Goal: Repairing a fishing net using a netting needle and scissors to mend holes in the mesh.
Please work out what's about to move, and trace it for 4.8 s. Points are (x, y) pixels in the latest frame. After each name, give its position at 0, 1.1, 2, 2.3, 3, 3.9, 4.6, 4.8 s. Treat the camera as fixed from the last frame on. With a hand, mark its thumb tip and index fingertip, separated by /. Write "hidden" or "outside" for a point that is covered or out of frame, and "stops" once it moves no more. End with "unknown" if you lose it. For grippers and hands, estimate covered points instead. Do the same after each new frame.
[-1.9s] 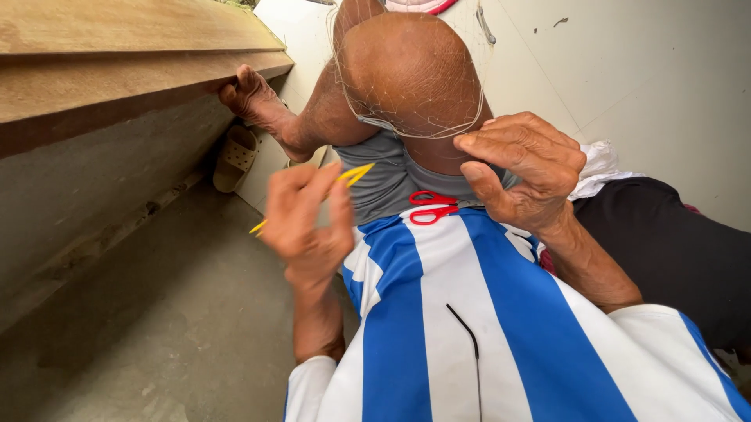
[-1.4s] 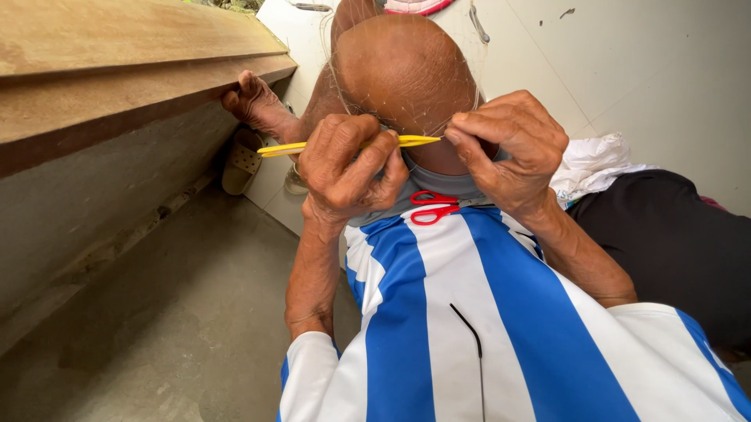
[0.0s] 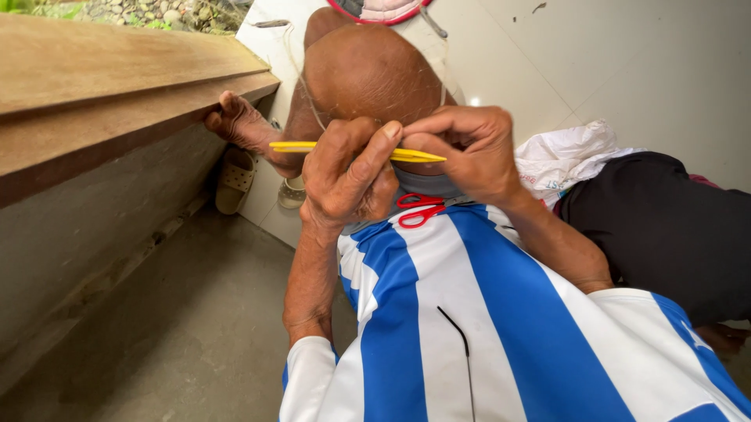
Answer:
yellow netting needle: (358, 152) (317, 197) (482, 289) (385, 332) (228, 389) (214, 378) (283, 390) (299, 407)
clear fishing net with white cord and sinkers: (375, 100) (357, 109) (361, 119) (371, 116) (374, 108) (355, 94) (355, 94) (344, 95)
left hand: (382, 151)/(403, 130) (321, 200)/(332, 174) (511, 318)/(533, 321) (421, 378)/(460, 371) outside (260, 414)/outside outside outside
right hand: (408, 142)/(407, 135) (398, 136)/(399, 127) (405, 143)/(411, 126) (404, 133)/(410, 127) (381, 125)/(406, 123) (403, 174)/(396, 137) (387, 146)/(351, 133) (397, 144)/(349, 119)

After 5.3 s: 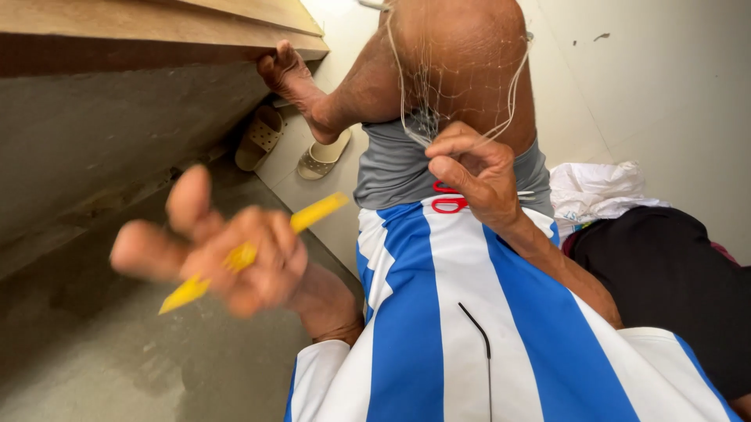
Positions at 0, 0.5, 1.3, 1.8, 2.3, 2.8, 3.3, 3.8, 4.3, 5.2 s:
yellow netting needle: (252, 252) (405, 186) (402, 196) (407, 191) (413, 187) (408, 193) (415, 210) (440, 227) (452, 225) (423, 172)
clear fishing net with white cord and sinkers: (459, 88) (479, 98) (490, 91) (489, 85) (502, 90) (507, 86) (488, 87) (477, 89) (485, 87) (478, 83)
left hand: (217, 262)/(128, 243) (470, 176)/(478, 142) (456, 176)/(469, 167) (456, 171)/(459, 178) (435, 176)/(432, 188) (449, 192)/(447, 195) (454, 204)/(454, 201) (484, 210)/(485, 213) (498, 212)/(499, 217) (463, 147)/(460, 147)
right hand: (436, 170)/(430, 157) (466, 187)/(459, 180) (492, 180)/(472, 175) (482, 170)/(475, 164) (466, 186)/(465, 183) (472, 169)/(470, 169) (495, 149)/(473, 143) (494, 145)/(470, 132) (472, 163)/(467, 155) (490, 146)/(482, 156)

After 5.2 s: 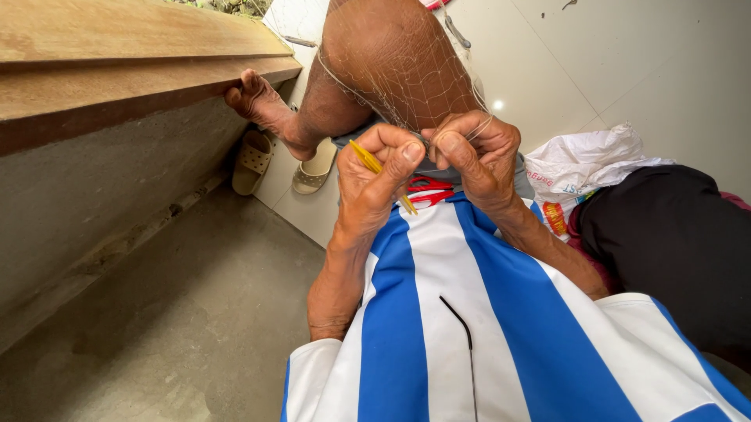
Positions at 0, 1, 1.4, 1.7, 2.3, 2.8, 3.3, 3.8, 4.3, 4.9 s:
yellow netting needle: (383, 176) (405, 209) (409, 202) (411, 203) (411, 202) (415, 195) (414, 217) (340, 208) (370, 188) (411, 162)
clear fishing net with white cord and sinkers: (407, 84) (412, 84) (406, 85) (409, 83) (410, 85) (385, 96) (387, 94) (386, 93) (383, 86) (393, 86)
left hand: (415, 146)/(414, 146) (439, 175)/(440, 170) (464, 179)/(443, 197) (463, 185)/(439, 211) (448, 188)/(435, 151) (448, 170)/(450, 155) (458, 213)/(458, 202) (358, 195)/(377, 180) (262, 181)/(275, 164) (423, 158)/(426, 135)
right hand: (446, 139)/(442, 149) (460, 125)/(439, 118) (440, 145)/(438, 156) (451, 130)/(445, 148) (488, 118)/(473, 80) (467, 133)/(462, 107) (427, 167)/(414, 163) (437, 129)/(427, 126) (443, 121)/(433, 117) (447, 132)/(437, 126)

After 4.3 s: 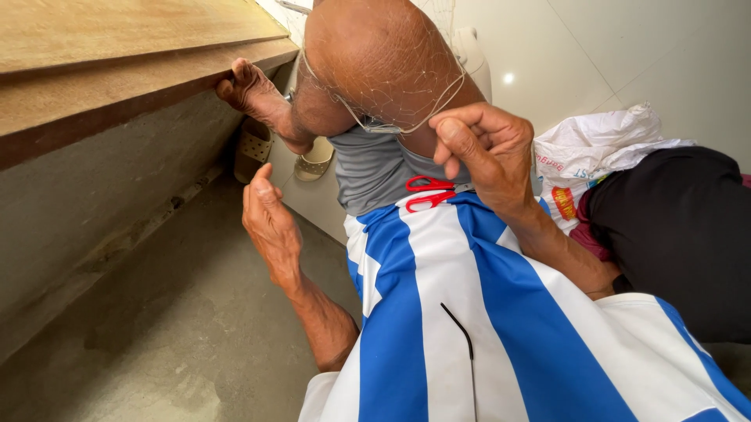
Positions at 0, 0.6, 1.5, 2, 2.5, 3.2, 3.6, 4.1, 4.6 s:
yellow netting needle: (370, 196) (413, 170) (342, 67) (308, 81) (282, 106) (350, 144) (346, 137) (346, 138) (427, 224)
clear fishing net with white cord and sinkers: (384, 86) (396, 88) (408, 73) (396, 77) (386, 78) (381, 81) (392, 76) stops
left hand: (259, 185)/(272, 165) (426, 166)/(429, 141) (426, 32)/(360, 22) (346, 39)/(341, 44) (327, 63)/(300, 44) (368, 91)/(360, 62) (373, 84)/(356, 55) (382, 90)/(358, 57) (444, 239)/(472, 201)
right hand: (447, 123)/(436, 119) (452, 135)/(441, 128) (490, 172)/(468, 168) (480, 100)/(487, 70) (429, 108)/(447, 47) (399, 92)/(404, 58) (435, 73)/(440, 69) (478, 73)/(476, 73) (433, 249)/(410, 202)

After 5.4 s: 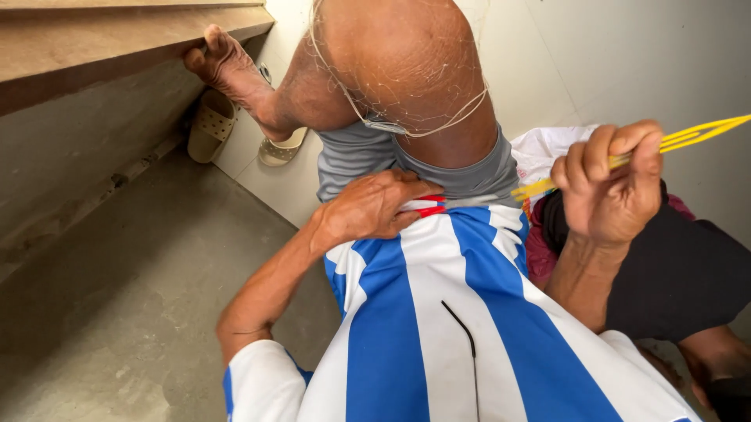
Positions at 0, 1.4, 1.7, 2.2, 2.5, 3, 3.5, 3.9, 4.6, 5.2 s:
yellow netting needle: (631, 156) (446, 165) (446, 163) (451, 162) (451, 159) (450, 157) (553, 153) (537, 117) (536, 96) (535, 101)
red-handled scissors: (440, 204) (375, 171) (378, 168) (382, 162) (382, 160) (381, 156) (429, 218) (423, 187) (423, 173) (439, 185)
left hand: (406, 218)/(437, 188) (355, 198)/(347, 155) (359, 197)/(350, 152) (355, 191)/(356, 144) (358, 196)/(356, 147) (354, 187)/(352, 138) (409, 257)/(432, 211) (426, 227)/(434, 181) (418, 208)/(422, 165) (427, 223)/(440, 184)
right hand: (659, 143)/(621, 153) (418, 161)/(397, 142) (418, 157)/(394, 140) (421, 151)/(396, 138) (420, 150)/(397, 138) (418, 147)/(395, 132) (489, 147)/(496, 110) (456, 109)/(470, 90) (484, 96)/(486, 95) (483, 105)/(484, 101)

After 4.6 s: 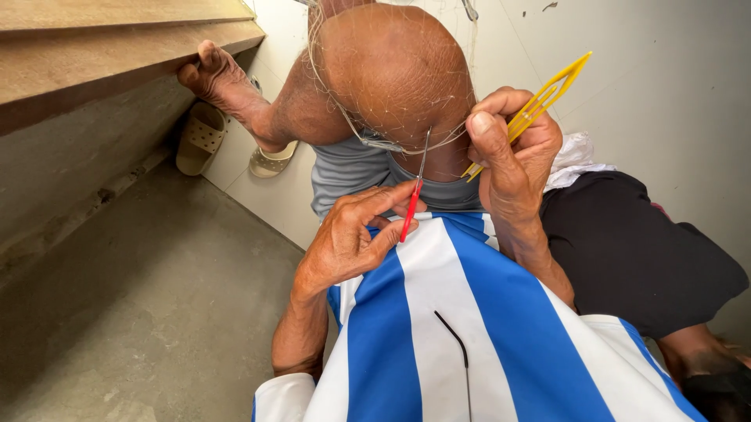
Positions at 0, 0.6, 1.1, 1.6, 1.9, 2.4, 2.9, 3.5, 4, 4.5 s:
yellow netting needle: (527, 116) (526, 120) (529, 119) (529, 117) (527, 117) (529, 117) (533, 158) (481, 132) (500, 135) (470, 143)
red-handled scissors: (417, 189) (433, 201) (436, 177) (436, 174) (433, 174) (433, 175) (315, 184) (316, 175) (315, 171) (315, 163)
clear fishing net with white cord and sinkers: (398, 100) (394, 100) (394, 100) (396, 100) (393, 100) (391, 100) (389, 108) (371, 114) (369, 105) (364, 101)
left hand: (412, 224)/(416, 181) (422, 240)/(434, 201) (420, 217)/(432, 172) (421, 211)/(428, 169) (413, 208)/(425, 171) (407, 202)/(425, 170) (384, 211)/(351, 156) (383, 175)/(340, 135) (374, 174)/(337, 130) (380, 169)/(342, 123)
right hand: (477, 115)/(478, 113) (476, 123)/(476, 119) (478, 124)/(478, 118) (478, 128)/(481, 122) (477, 129)/(478, 122) (477, 127)/(481, 120) (453, 133)/(466, 115) (426, 101)/(426, 99) (436, 109)/(451, 97) (419, 106)/(427, 104)

